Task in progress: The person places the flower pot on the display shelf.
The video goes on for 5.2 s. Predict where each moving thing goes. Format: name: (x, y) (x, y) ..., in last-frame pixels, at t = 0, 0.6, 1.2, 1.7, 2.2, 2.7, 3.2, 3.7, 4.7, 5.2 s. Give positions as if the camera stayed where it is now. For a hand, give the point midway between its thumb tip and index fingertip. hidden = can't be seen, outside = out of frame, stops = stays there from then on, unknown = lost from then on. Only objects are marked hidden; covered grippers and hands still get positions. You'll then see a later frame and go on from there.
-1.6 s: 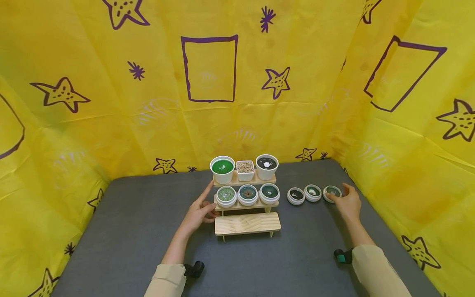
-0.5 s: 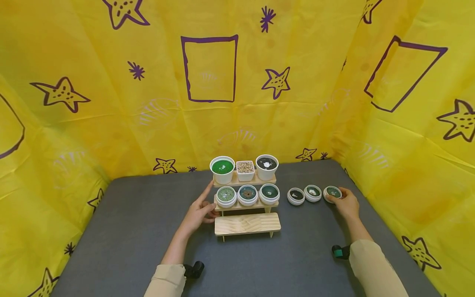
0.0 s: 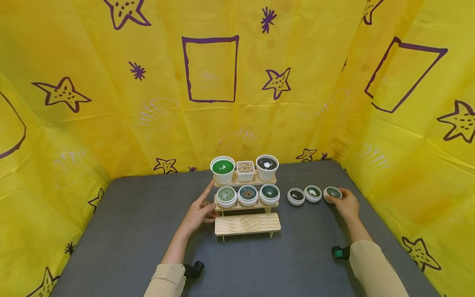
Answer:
small white pot with blue-green top: (332, 195) (336, 192) (335, 181) (321, 175) (307, 174) (291, 180) (269, 190) (248, 205) (232, 222) (229, 223)
right hand: (334, 194) (338, 191) (335, 179) (320, 174) (306, 172) (289, 178) (266, 190) (243, 207) (227, 223) (225, 225)

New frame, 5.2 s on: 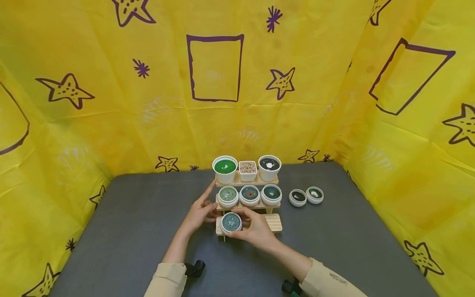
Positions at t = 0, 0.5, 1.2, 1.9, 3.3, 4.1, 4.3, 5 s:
right hand: (226, 225) (225, 224) (223, 224) (238, 223) (299, 201) (319, 191) (319, 193) (316, 194)

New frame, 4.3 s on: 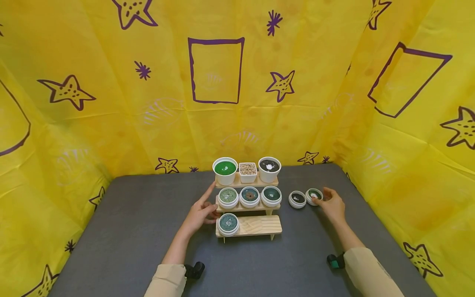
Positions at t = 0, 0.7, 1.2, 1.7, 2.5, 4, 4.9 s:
small white pot with white-patched green top: (314, 196) (314, 196) (315, 196) (318, 193) (306, 192) (280, 221) (254, 223)
right hand: (318, 194) (315, 196) (316, 196) (319, 193) (306, 192) (276, 223) (251, 225)

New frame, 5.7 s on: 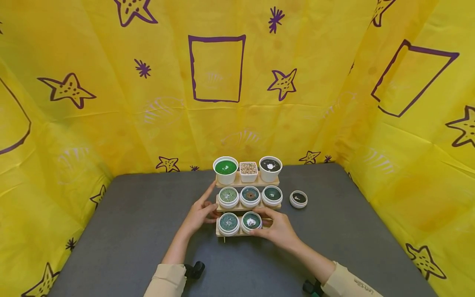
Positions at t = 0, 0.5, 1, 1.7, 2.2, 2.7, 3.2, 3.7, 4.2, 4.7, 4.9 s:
right hand: (248, 224) (256, 226) (273, 225) (295, 205) (302, 197) (299, 198) (299, 199) (298, 200) (297, 200) (297, 202) (297, 205)

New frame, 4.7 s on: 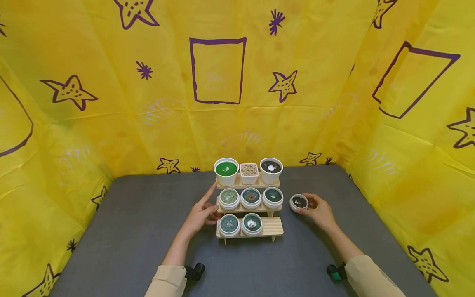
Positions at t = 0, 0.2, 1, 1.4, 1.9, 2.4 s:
small white pot with black top: (299, 203) (299, 206) (291, 214) (291, 219) (283, 222) (276, 225)
right hand: (298, 203) (298, 206) (289, 216) (289, 221) (281, 225) (274, 226)

